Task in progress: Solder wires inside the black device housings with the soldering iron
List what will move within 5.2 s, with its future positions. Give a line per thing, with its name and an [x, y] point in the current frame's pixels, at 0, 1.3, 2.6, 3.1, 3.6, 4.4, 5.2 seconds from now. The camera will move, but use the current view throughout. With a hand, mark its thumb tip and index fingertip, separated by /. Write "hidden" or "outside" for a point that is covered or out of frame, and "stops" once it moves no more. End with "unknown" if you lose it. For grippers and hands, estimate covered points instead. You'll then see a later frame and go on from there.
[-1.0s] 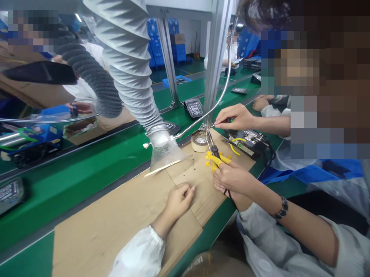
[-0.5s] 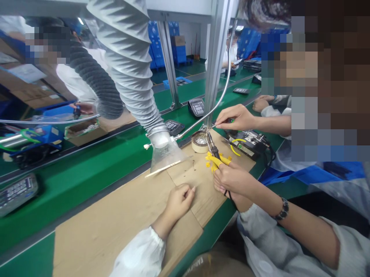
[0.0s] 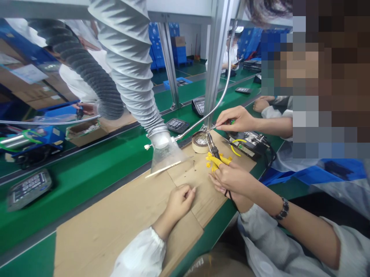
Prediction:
left hand: [194, 189]/[188, 200] [195, 189]/[188, 199] [192, 187]/[186, 199] [190, 186]/[184, 199] [180, 188]/[175, 199] [123, 153]/[112, 149] [124, 153]/[121, 151]

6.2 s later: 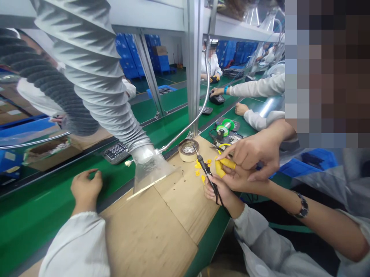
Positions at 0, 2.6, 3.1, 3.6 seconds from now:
black device housing with wires: hidden [13, 213] [23, 207] [29, 202]
left hand: [99, 172]/[98, 171] [31, 188]/[26, 192] [52, 183]/[53, 185] [76, 176]/[60, 178]
right hand: [234, 140]/[248, 143] [208, 176]/[209, 183] stops

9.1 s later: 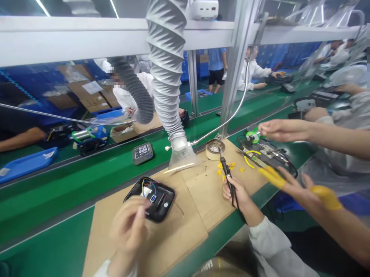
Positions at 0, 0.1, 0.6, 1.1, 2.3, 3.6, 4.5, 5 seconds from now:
black soldering iron: [228, 176] [228, 178] [237, 179] [243, 175] [236, 186] [238, 170] [244, 170] [241, 170]
black device housing with wires: [150, 199] [150, 199] [150, 199] [150, 199] [150, 199] [151, 197] [172, 203] [175, 205]
right hand: [228, 176]/[226, 182] [227, 177]/[226, 184] [241, 197]/[243, 198] [241, 177]/[246, 165] unknown

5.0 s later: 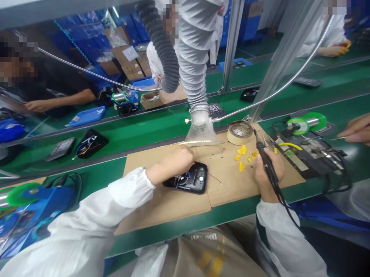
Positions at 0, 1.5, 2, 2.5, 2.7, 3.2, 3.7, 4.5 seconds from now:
black soldering iron: [267, 163] [232, 185] [227, 184] [226, 184] [220, 179] [211, 174] stops
left hand: [193, 161]/[191, 165] [178, 161]/[181, 165] [178, 165]/[181, 166] [173, 167]/[174, 170] [171, 168]/[173, 172] [174, 169]/[175, 171] stops
right hand: [257, 157]/[263, 150] [228, 187]/[227, 179] [219, 183]/[217, 176] [221, 187]/[223, 177] [215, 182]/[215, 173] [206, 178]/[202, 170] unknown

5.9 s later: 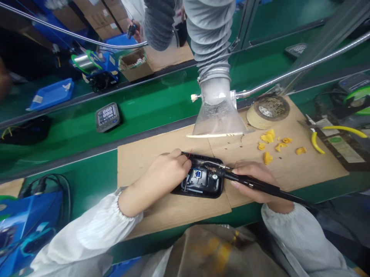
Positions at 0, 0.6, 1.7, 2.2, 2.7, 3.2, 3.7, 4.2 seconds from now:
right hand: [234, 181]/[231, 175] [236, 182]/[235, 177] [228, 181]/[227, 175] [225, 183]/[223, 176] [226, 181]/[225, 175] [228, 182]/[227, 176] [230, 183]/[227, 176] [234, 184]/[232, 176]

